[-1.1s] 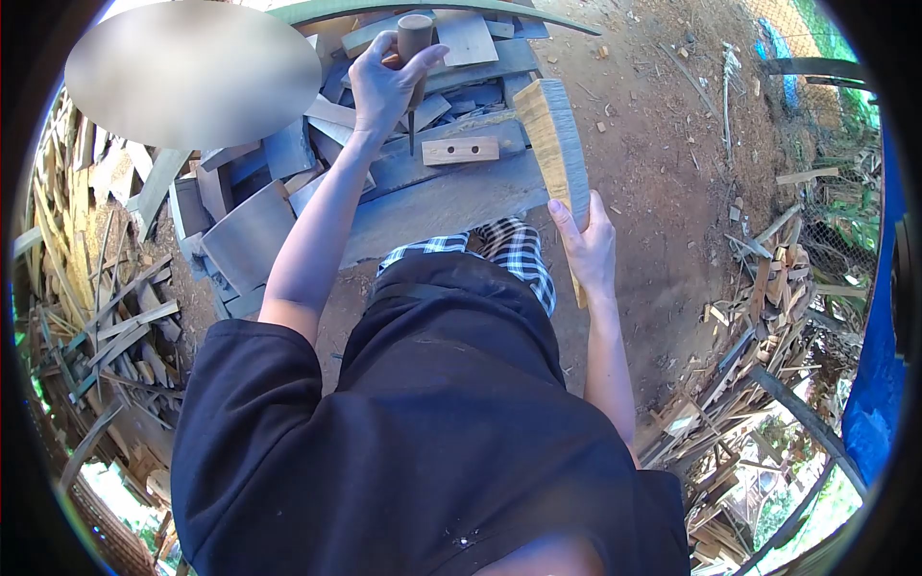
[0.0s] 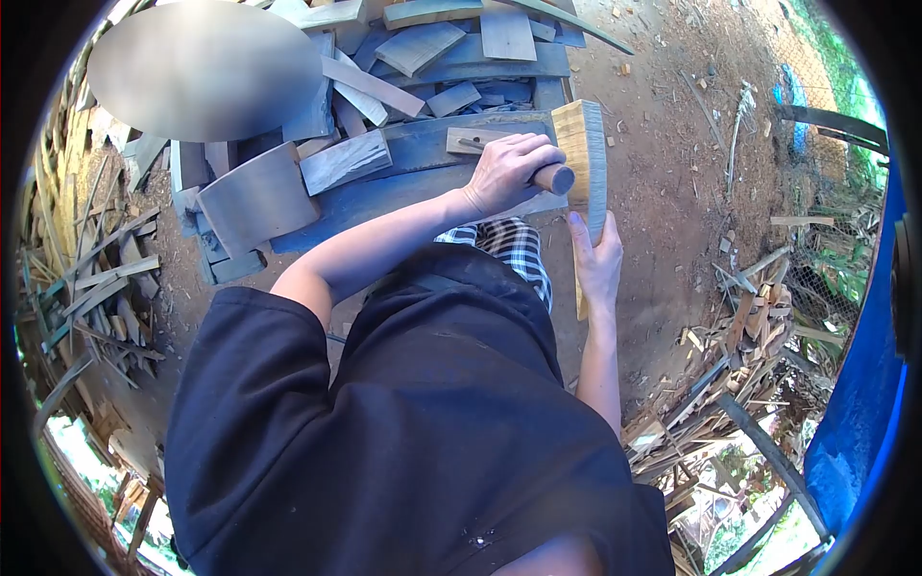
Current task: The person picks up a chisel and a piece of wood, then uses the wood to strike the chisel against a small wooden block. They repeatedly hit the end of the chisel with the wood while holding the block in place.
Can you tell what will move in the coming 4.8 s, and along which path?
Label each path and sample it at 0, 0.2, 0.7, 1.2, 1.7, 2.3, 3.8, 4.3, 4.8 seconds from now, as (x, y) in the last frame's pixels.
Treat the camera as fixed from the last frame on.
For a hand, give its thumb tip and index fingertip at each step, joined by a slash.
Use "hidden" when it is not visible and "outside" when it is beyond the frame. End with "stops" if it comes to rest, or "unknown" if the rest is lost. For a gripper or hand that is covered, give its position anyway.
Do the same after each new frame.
chisel with a round wooden handle: (521, 164) (521, 161) (514, 144) (513, 134) (439, 85) (406, 94) (416, 129) (416, 133) (416, 137)
long tapered piece of yellowish wood: (585, 184) (585, 179) (568, 134) (629, 146) (593, 158) (615, 182) (582, 162) (439, 132) (424, 129)
left hand: (552, 185)/(559, 160) (550, 179)/(555, 153) (556, 149)/(542, 133) (552, 145)/(541, 125) (470, 49)/(452, 52) (412, 78)/(386, 61) (439, 121)/(421, 115) (467, 136)/(455, 125) (455, 135)/(445, 124)
right hand: (572, 213)/(583, 222) (573, 208)/(584, 214) (559, 191)/(585, 179) (576, 215)/(612, 190) (577, 206)/(590, 205) (600, 216)/(600, 218) (570, 200)/(581, 197) (461, 187)/(498, 152) (447, 198)/(493, 152)

